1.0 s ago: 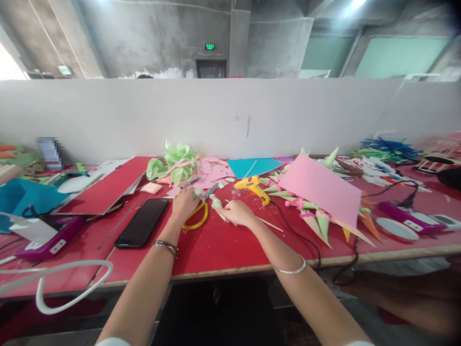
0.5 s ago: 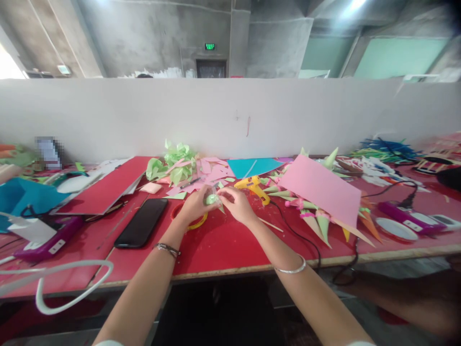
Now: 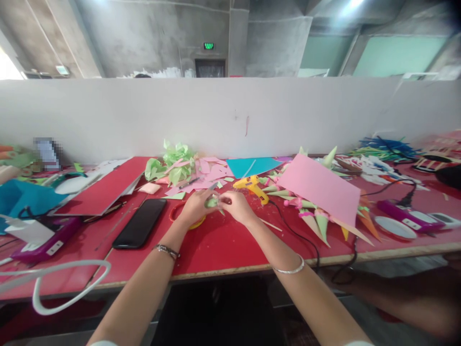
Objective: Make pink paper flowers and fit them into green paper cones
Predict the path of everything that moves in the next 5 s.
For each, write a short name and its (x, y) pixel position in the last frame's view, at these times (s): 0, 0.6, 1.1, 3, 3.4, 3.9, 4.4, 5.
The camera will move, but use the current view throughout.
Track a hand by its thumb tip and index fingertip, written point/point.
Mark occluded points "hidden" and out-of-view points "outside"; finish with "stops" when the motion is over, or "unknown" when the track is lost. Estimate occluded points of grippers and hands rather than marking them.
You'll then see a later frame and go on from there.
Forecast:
green paper cone with pink flower: (219, 205) (217, 204) (217, 201) (216, 189) (219, 193) (222, 193) (219, 190) (224, 190)
crumpled light green tissue piece: (211, 203) (211, 202) (209, 199) (187, 203) stops
left hand: (220, 205)/(218, 196) (218, 204)/(219, 193) (212, 200)/(213, 189) unknown
right hand: (218, 204)/(216, 202) (214, 204)/(213, 200) (219, 192)/(218, 195) (222, 191)/(221, 189) (223, 190)/(222, 191) (222, 190)/(226, 186) (220, 190)/(219, 182) (218, 194)/(219, 188)

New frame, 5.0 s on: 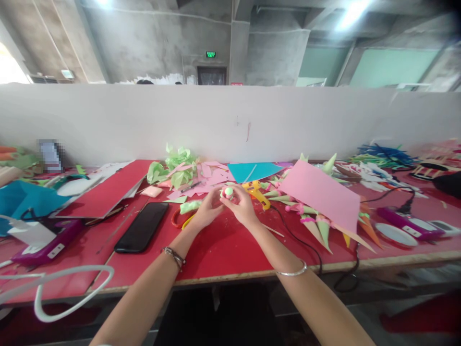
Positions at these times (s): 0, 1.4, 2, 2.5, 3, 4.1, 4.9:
green paper cone with pink flower: (227, 194) (228, 199) (229, 193) (228, 190) (224, 189) (322, 145) (313, 154)
left hand: (228, 205)/(228, 190) (228, 212)/(228, 216) (228, 207)/(225, 219) (227, 204)/(226, 217) (229, 208)/(225, 223) (231, 218)/(228, 228) (229, 220)/(227, 229)
right hand: (221, 198)/(222, 192) (218, 205)/(219, 192) (219, 200)/(217, 199) (221, 197)/(215, 198) (228, 195)/(225, 200) (331, 144)/(331, 147) (308, 157)/(315, 158)

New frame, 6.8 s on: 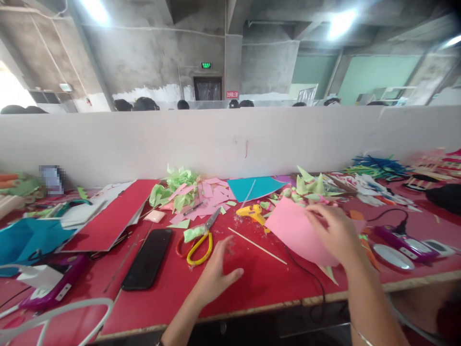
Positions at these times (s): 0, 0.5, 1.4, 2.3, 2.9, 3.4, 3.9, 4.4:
pink paper sheet: (303, 233) (219, 247) (240, 276) (240, 266) stops
left hand: (239, 268)/(233, 238) (212, 259)/(214, 254) (198, 272)/(207, 261) (237, 291)/(234, 263) (262, 329)/(252, 278) (267, 334)/(258, 284) (268, 330)/(257, 281) (267, 332)/(260, 283)
right hand: (308, 213)/(305, 213) (254, 227)/(252, 222) (271, 279)/(267, 282) (265, 267)/(273, 281) (265, 264)/(270, 276) (266, 263)/(272, 277) (264, 262)/(271, 274) (265, 261)/(269, 272)

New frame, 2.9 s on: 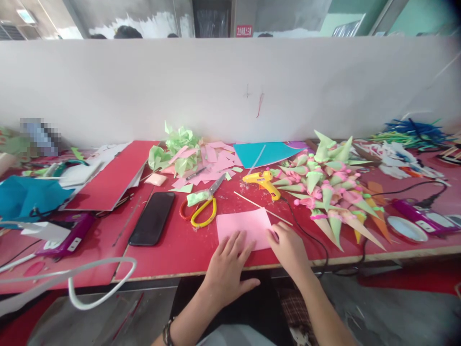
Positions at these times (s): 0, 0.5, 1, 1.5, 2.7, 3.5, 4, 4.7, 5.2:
pink paper sheet: (244, 231) (245, 231) (245, 231) (245, 232) (244, 234) (245, 235) (248, 235) (245, 241) (255, 246)
left hand: (261, 283)/(255, 241) (266, 287)/(261, 246) (267, 284)/(259, 244) (266, 285)/(262, 246) (213, 293)/(228, 260) (205, 296)/(227, 260) (226, 273)/(231, 254) (223, 258)/(224, 256) (224, 254)/(219, 269)
right hand: (269, 229)/(273, 240) (270, 229)/(274, 240) (268, 227)/(273, 238) (268, 227)/(271, 236) (261, 241)/(252, 230) (270, 260)/(262, 253) (284, 246)/(280, 250) (315, 188)/(306, 184) (234, 254)/(232, 260)

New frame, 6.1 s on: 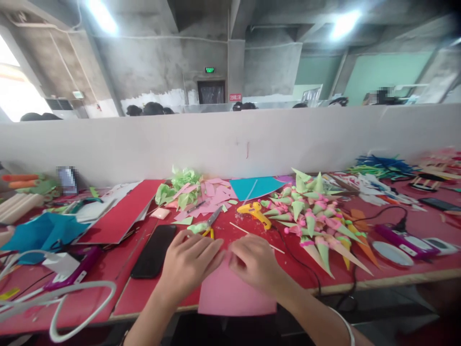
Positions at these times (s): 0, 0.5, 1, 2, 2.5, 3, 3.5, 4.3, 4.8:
pink paper sheet: (236, 286) (209, 268) (237, 272) (224, 252) (232, 261) (222, 253) (226, 271) (234, 262) (230, 266)
left hand: (221, 249)/(220, 250) (188, 254)/(190, 258) (220, 256)/(224, 255) (202, 243)/(200, 254) (237, 262)/(231, 246) (228, 268)/(225, 260) (225, 269)/(227, 269) (224, 228)/(223, 224) (221, 228)/(213, 245)
right hand: (236, 251)/(235, 263) (274, 248)/(273, 257) (240, 247)/(239, 254) (252, 235)/(248, 221) (231, 258)/(227, 249) (221, 274)/(223, 253) (228, 282)/(221, 256) (254, 242)/(247, 238) (254, 239)/(249, 236)

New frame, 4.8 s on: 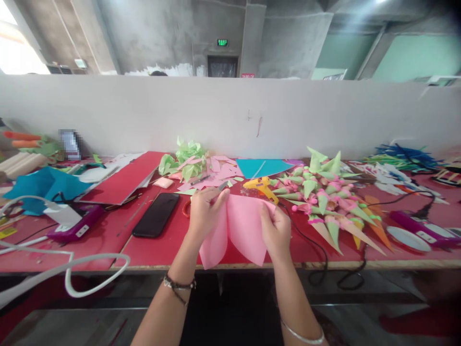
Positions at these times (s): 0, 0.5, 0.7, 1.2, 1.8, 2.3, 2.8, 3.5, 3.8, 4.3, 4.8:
pink paper sheet: (234, 229) (233, 230) (233, 227) (232, 222) (261, 222) (260, 234) (251, 236) (249, 229) stops
pink paper half sheet: hidden hidden hidden hidden (208, 223) (196, 184) (215, 192) stops
left hand: (227, 190)/(217, 207) (228, 190)/(212, 203) (226, 188)/(222, 203) (206, 209)/(208, 216) (187, 205)/(186, 221) (181, 179)/(181, 176) (240, 260)/(243, 226) (237, 245)/(241, 225) (243, 242)/(240, 223) (242, 242)/(241, 223) (241, 247)/(244, 224)
right hand: (263, 205)/(256, 204) (263, 204)/(256, 202) (267, 205)/(260, 204) (261, 215)/(257, 213) (279, 214)/(273, 222) (269, 222)/(269, 214) (274, 238)/(260, 232) (253, 226)/(256, 235) (251, 227)/(255, 234) (251, 224)/(255, 231) (250, 224)/(253, 230)

